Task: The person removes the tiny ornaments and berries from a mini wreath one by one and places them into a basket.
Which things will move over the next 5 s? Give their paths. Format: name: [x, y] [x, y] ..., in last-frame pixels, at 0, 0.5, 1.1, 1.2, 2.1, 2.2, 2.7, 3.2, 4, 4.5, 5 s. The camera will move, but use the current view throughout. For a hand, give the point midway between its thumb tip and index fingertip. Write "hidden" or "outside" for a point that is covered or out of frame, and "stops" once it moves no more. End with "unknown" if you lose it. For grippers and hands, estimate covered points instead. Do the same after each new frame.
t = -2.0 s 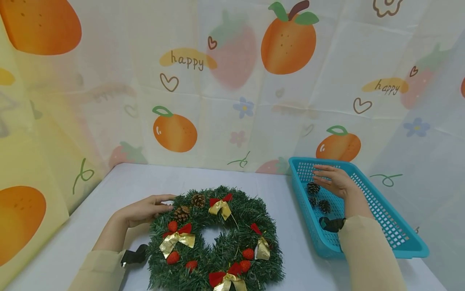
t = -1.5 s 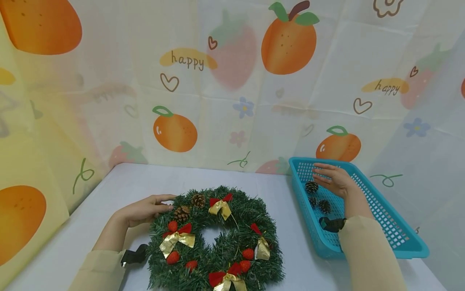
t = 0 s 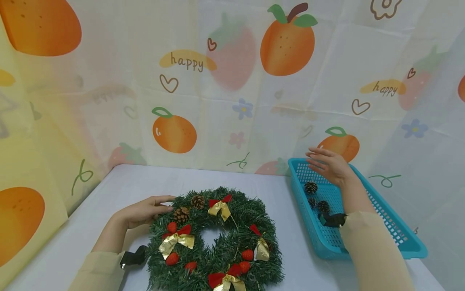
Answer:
right hand: [305, 151] [291, 149] [261, 147] [256, 148] [211, 165] [207, 168] [196, 180] [192, 186] [191, 195] stops

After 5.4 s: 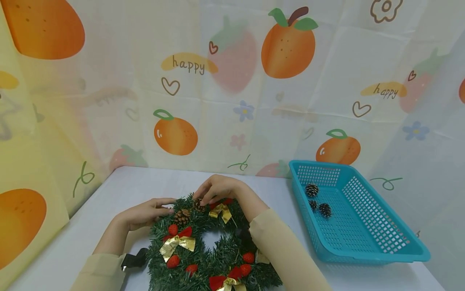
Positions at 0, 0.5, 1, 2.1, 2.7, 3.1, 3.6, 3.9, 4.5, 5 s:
small brown pine cone: [199, 205] [201, 202] [203, 197] [218, 184] [231, 181] [240, 180] [249, 179] [256, 180] [270, 176] [284, 172]
right hand: [193, 201] [194, 197] [198, 190] [212, 178] [226, 175] [235, 175] [245, 173] [251, 174] [265, 171] [280, 166]

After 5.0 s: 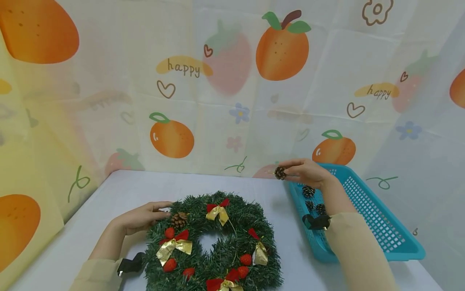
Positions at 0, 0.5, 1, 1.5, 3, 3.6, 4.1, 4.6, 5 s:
small brown pine cone: [280, 173] [296, 170] [305, 174] [307, 177] hidden hidden hidden hidden hidden
right hand: [276, 167] [291, 164] [300, 168] [304, 171] [302, 173] [303, 170] [304, 164] [302, 153] [286, 151]

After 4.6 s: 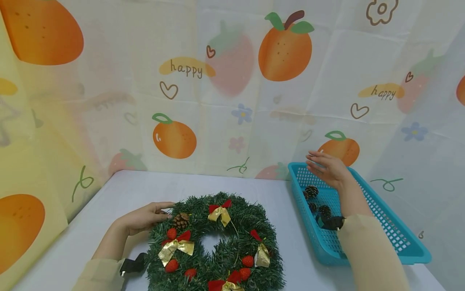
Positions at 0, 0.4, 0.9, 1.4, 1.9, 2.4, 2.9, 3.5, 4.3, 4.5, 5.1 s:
right hand: [305, 154] [288, 152] [269, 154] [248, 156] [228, 161] [209, 167] [191, 185] [182, 201] [176, 214] stops

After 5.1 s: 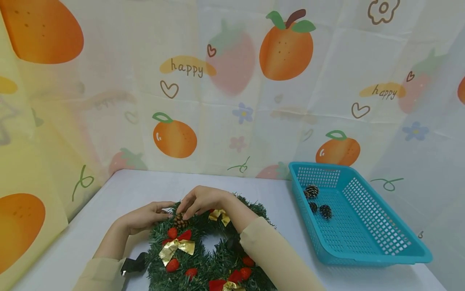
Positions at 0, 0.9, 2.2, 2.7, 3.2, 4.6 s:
small brown pine cone: [181, 221] [181, 216] [184, 202] [191, 194] [205, 185] [243, 179]
right hand: [176, 216] [177, 208] [181, 196] [188, 187] [203, 178] [241, 174]

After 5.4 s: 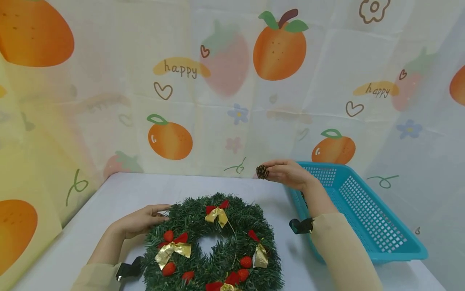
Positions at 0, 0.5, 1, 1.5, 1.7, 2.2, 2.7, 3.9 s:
small brown pine cone: [262, 172] [278, 167] [290, 161] [298, 167] [302, 170] [310, 174] [314, 182] [322, 200]
right hand: [260, 167] [277, 163] [290, 157] [299, 162] [303, 165] [309, 169] [311, 176] [310, 179]

